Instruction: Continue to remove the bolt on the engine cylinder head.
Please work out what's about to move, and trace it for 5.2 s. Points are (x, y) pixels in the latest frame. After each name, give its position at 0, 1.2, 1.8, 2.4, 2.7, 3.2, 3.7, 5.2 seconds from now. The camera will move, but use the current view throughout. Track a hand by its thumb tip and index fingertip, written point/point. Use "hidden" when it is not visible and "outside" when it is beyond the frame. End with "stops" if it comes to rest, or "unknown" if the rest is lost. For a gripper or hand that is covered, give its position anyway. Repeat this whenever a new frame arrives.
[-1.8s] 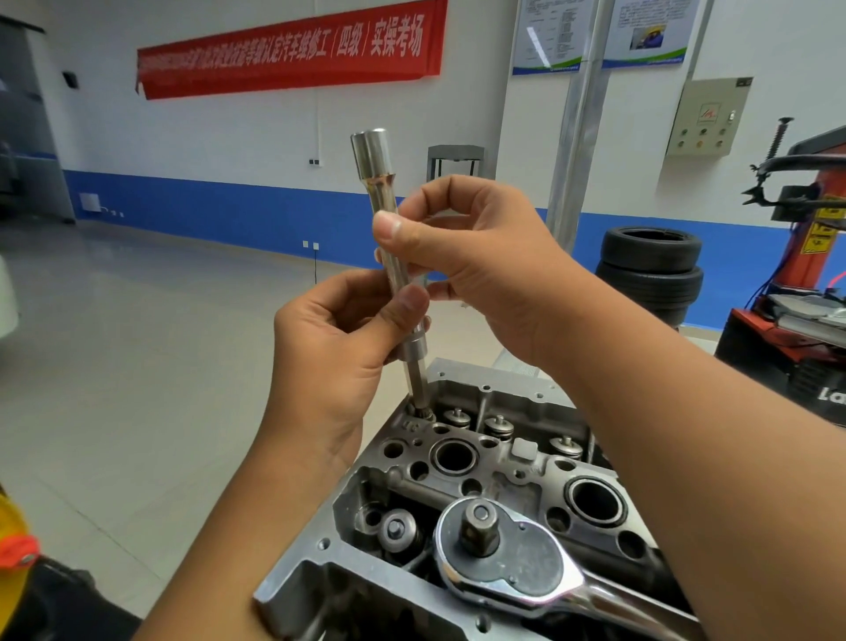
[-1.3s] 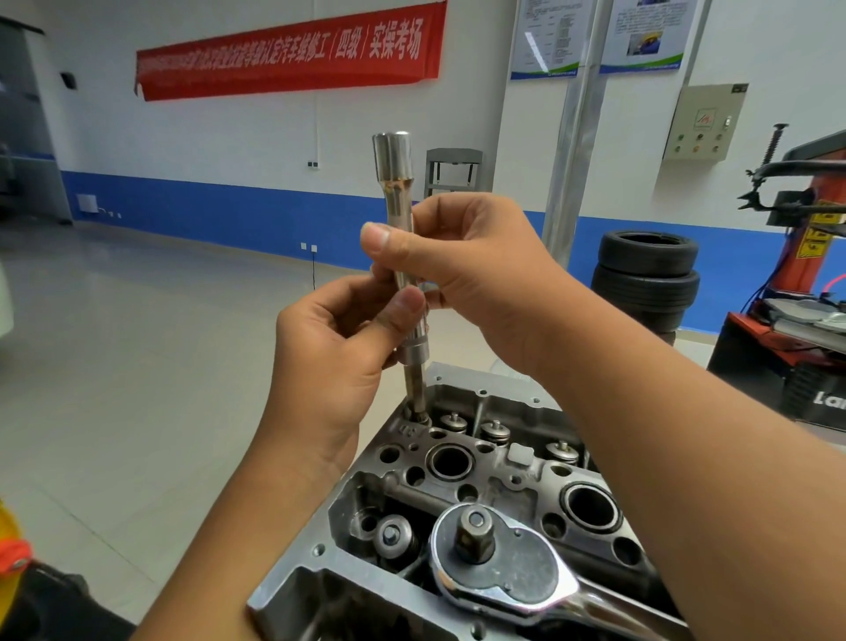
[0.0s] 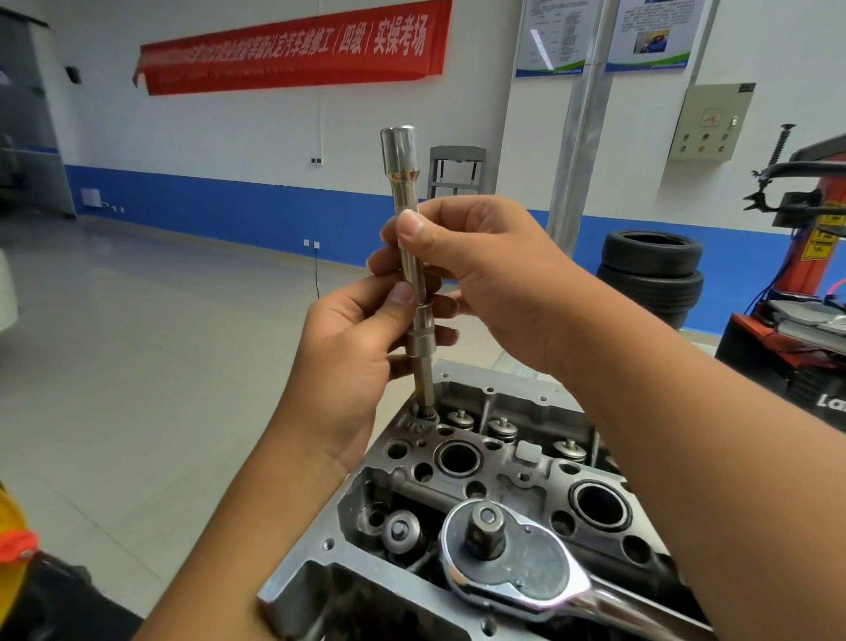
left hand: (409, 280)/(442, 278) (444, 304)/(436, 273) (419, 276)/(438, 268) (403, 280)/(443, 272) (428, 289)/(426, 287) (427, 282)/(434, 285) (432, 286)/(439, 280) (441, 305)/(427, 279)
right hand: (405, 225)/(392, 250) (388, 234)/(423, 247) (398, 223)/(412, 249) (403, 220)/(399, 248) (388, 228)/(409, 255) (390, 228)/(411, 249) (388, 226)/(405, 249) (391, 222)/(436, 231)

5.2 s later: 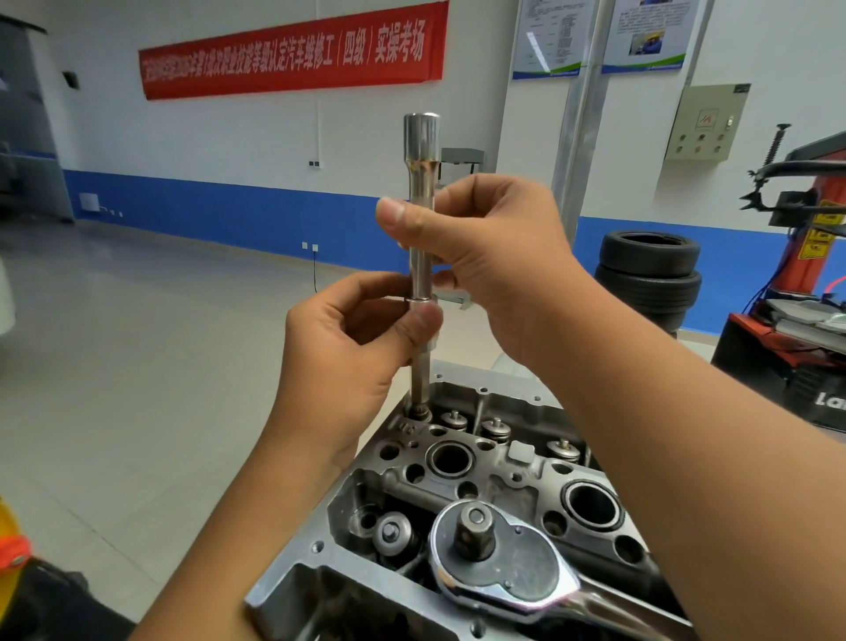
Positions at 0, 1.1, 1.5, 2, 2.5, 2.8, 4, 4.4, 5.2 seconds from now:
left hand: (432, 304)/(418, 279) (431, 310)/(416, 281) (430, 308)/(434, 275) (425, 296)/(432, 274) (434, 308)/(425, 278) (407, 294)/(438, 279) (426, 312)/(427, 287) (426, 310)/(426, 276) (425, 309)/(432, 293)
right hand: (381, 222)/(426, 230) (384, 205)/(409, 239) (398, 191)/(389, 240) (395, 194)/(396, 228) (392, 199)/(396, 228) (403, 201)/(392, 231) (396, 199)/(409, 223) (400, 189)/(393, 223) (403, 186)/(399, 215)

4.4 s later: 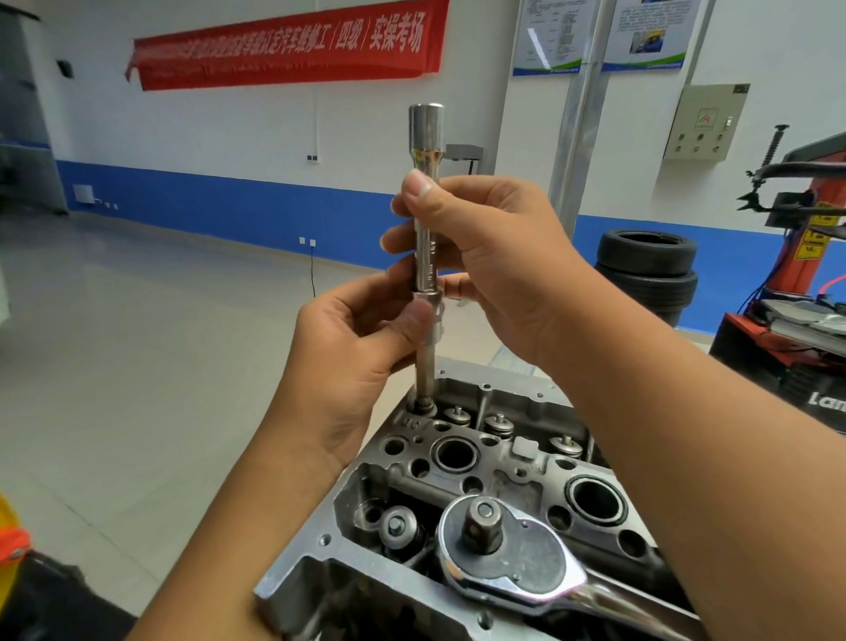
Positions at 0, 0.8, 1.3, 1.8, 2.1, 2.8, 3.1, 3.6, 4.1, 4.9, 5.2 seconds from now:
left hand: (432, 306)/(432, 272) (431, 305)/(437, 289) (440, 311)/(423, 286) (433, 300)/(415, 279) (400, 288)/(432, 274) (438, 310)/(423, 291) (406, 289)/(444, 281) (404, 291)/(442, 286) (408, 288)/(439, 273) (435, 310)/(417, 291) (416, 302)/(433, 279)
right hand: (408, 185)/(400, 219) (411, 182)/(406, 211) (401, 196)/(405, 222) (397, 211)/(397, 223) (409, 207)/(397, 231) (394, 202)/(406, 225) (409, 202)/(412, 211) (396, 203)/(405, 216) (407, 197)/(417, 217) (390, 221)/(418, 225) (404, 205)/(404, 223)

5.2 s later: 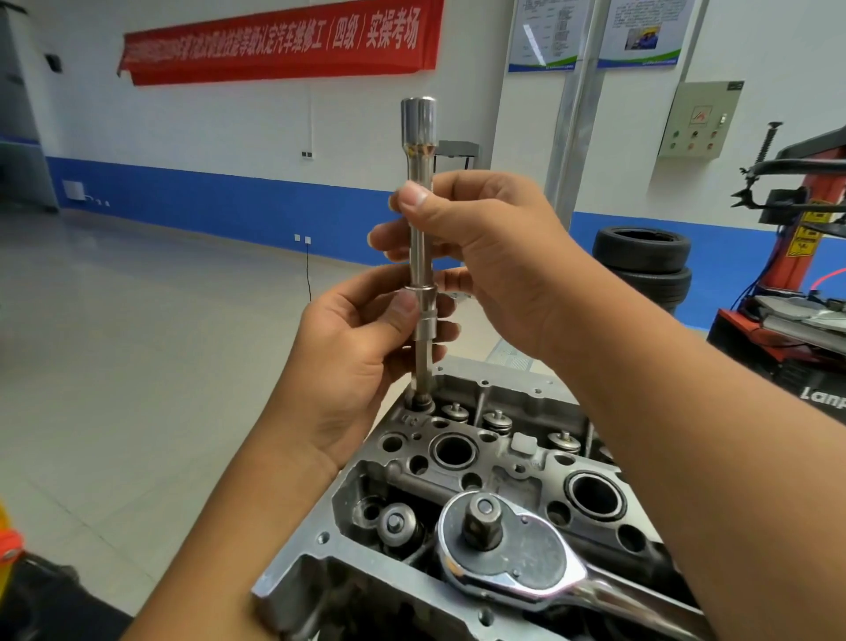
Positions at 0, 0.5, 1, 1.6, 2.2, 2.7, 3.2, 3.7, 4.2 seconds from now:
left hand: (413, 298)/(431, 274) (407, 287)/(435, 280) (405, 289)/(436, 287) (440, 307)/(411, 284) (416, 291)/(434, 279) (396, 280)/(441, 284) (404, 284)/(441, 283) (413, 292)/(446, 294) (420, 299)/(431, 281)
right hand: (402, 199)/(402, 218) (398, 205)/(394, 229) (398, 206)/(394, 232) (388, 212)/(405, 239) (396, 206)/(406, 235) (398, 205)/(404, 230) (406, 198)/(398, 230) (402, 191)/(396, 222) (401, 198)/(404, 220)

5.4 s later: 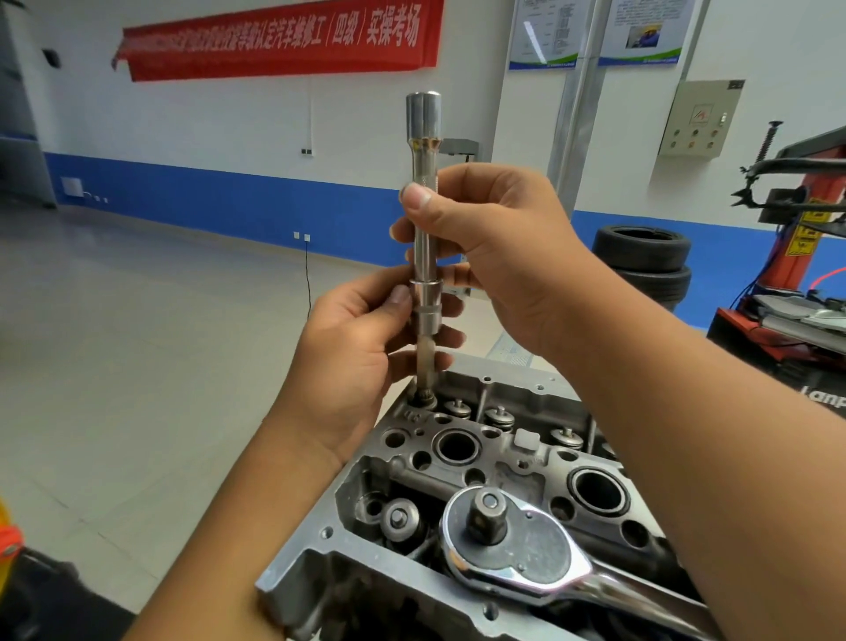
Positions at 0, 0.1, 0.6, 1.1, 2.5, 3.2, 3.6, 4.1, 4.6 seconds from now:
chrome socket extension with bit: (426, 247) (414, 245) (432, 246) (435, 246) (423, 247) (416, 247) (420, 246) (415, 247) (394, 235)
left hand: (401, 288)/(441, 279) (392, 288)/(428, 282) (435, 297)/(430, 295) (423, 287)/(446, 289) (428, 293)/(438, 279) (437, 291)/(426, 282) (440, 304)/(419, 279) (423, 296)/(438, 286) (414, 287)/(427, 275)
right hand: (409, 199)/(412, 219) (399, 204)/(399, 216) (394, 209)/(414, 215) (409, 184)/(414, 212) (411, 193)/(394, 210) (396, 210)/(412, 231) (392, 208)/(403, 234) (407, 174)/(382, 219) (441, 321)/(421, 321)

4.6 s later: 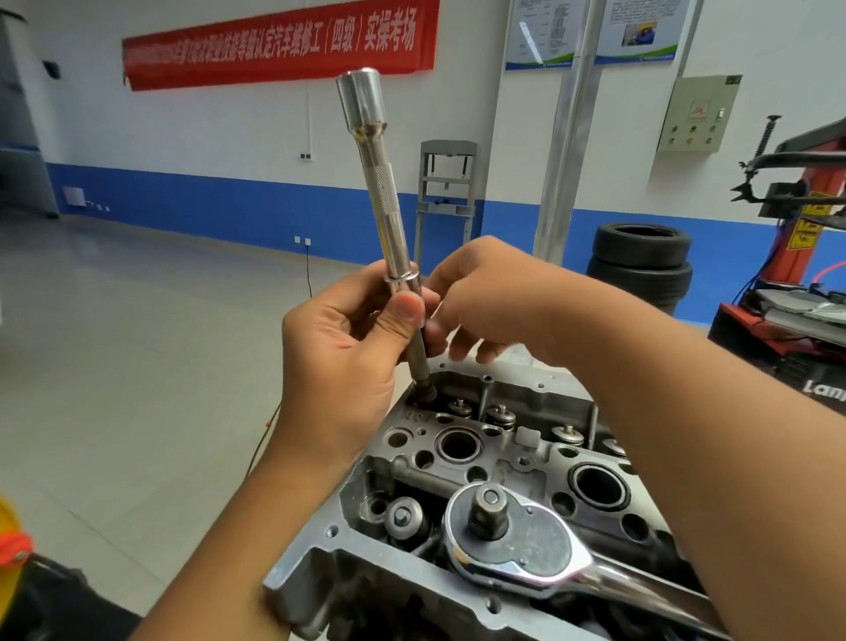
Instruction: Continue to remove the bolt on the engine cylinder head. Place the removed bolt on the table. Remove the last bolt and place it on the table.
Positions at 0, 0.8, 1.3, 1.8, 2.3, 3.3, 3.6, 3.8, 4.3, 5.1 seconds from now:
chrome socket extension with bit: (393, 238) (357, 281) (328, 273) (342, 330) (387, 299) hidden hidden hidden hidden hidden
long dark cylinder head bolt: (427, 394) (419, 385) (415, 380) (414, 311) (584, 215) hidden hidden hidden hidden hidden
left hand: (414, 288)/(426, 276) (375, 292)/(382, 286) (352, 289)/(370, 283) (354, 317)/(367, 332) (393, 282)/(415, 298) unknown
right hand: (441, 322)/(422, 322) (413, 401)/(426, 367) (407, 361)/(400, 322) (440, 276)/(449, 246) (649, 113)/(672, 87) unknown

